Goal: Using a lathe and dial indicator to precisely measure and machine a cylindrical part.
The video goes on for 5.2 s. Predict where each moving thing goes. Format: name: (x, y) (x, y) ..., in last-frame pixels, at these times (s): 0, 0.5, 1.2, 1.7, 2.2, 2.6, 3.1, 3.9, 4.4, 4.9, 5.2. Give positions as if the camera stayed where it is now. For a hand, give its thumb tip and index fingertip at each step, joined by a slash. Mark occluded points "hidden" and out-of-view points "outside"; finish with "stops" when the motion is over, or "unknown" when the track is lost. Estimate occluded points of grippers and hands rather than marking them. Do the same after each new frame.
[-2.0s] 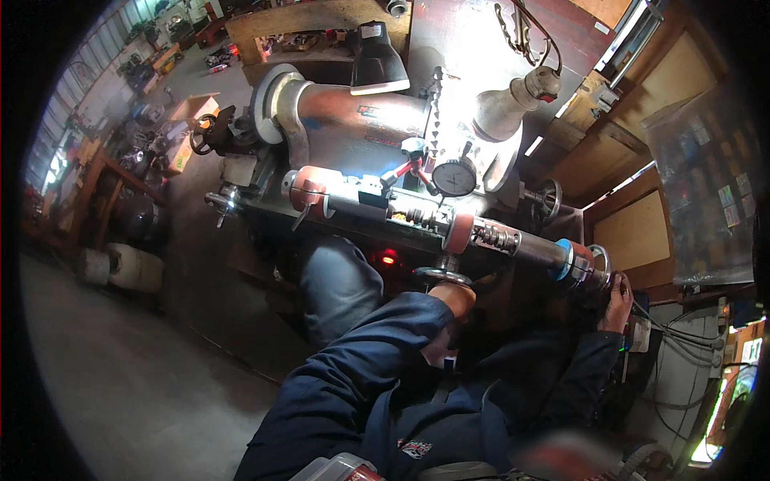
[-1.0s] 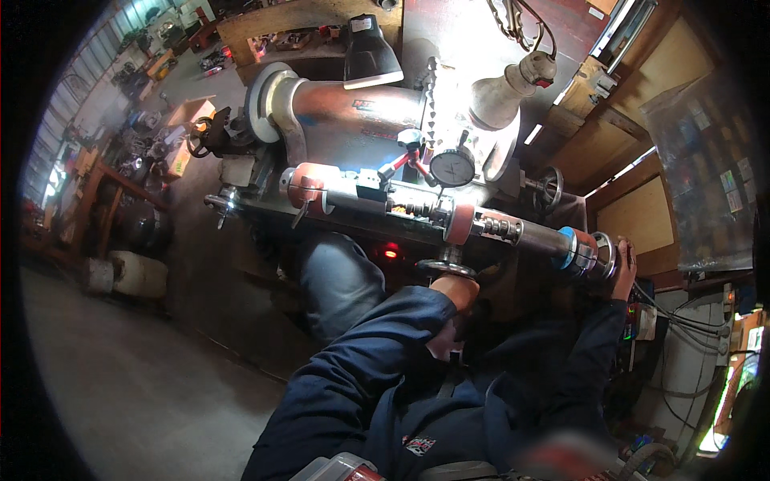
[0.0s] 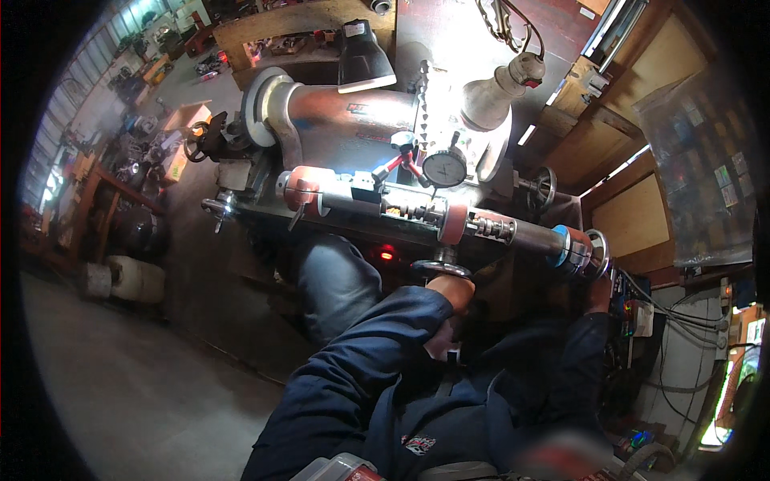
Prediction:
small thin metal key: hidden hidden hidden hidden (474, 247) (398, 208) (406, 208) hidden hidden hidden hidden
left hand: (465, 314)/(462, 301) (465, 313)/(463, 299) (463, 312)/(462, 299) (509, 326)/(517, 303) (463, 254)/(469, 245) (410, 209)/(406, 206) (416, 211)/(409, 208) (432, 216)/(426, 215) stops
right hand: (583, 264)/(583, 256) (601, 274)/(597, 268) (618, 237)/(609, 238) (608, 269)/(589, 262) (608, 228)/(618, 208) (595, 235)/(600, 222) (596, 247)/(601, 230) (601, 247)/(606, 231) stops

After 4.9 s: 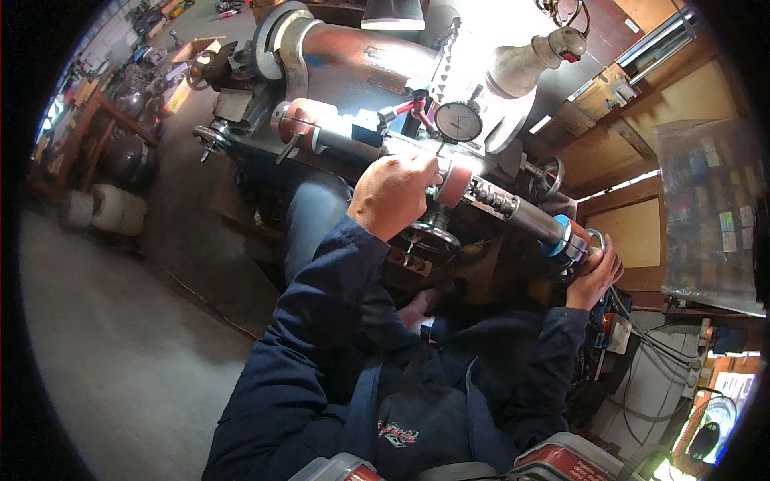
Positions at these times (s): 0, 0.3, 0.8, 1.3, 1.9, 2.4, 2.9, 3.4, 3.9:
left hand: (431, 177)/(427, 174) (433, 177)/(427, 173) (496, 278)/(494, 270) (488, 284)/(486, 273) (485, 280)/(485, 270) (480, 281)/(480, 272) stops
right hand: (601, 251)/(608, 236) (602, 252)/(609, 238) (610, 249)/(609, 244) (589, 248)/(586, 242) (596, 278)/(594, 271) (617, 257)/(608, 254) (613, 239)/(604, 241) (593, 244)/(584, 239) (599, 276)/(594, 270)

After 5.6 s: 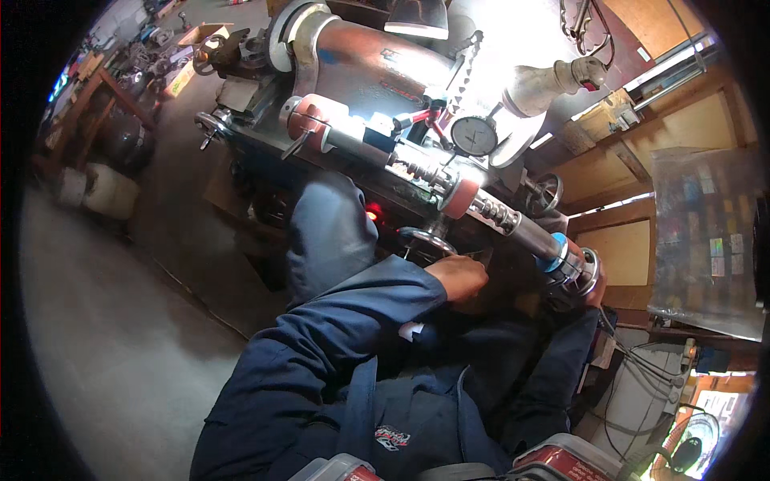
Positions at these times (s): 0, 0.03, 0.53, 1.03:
right hand: (594, 256)/(582, 254) (589, 257)/(579, 254) (585, 267)/(578, 261) (590, 294)/(585, 287)

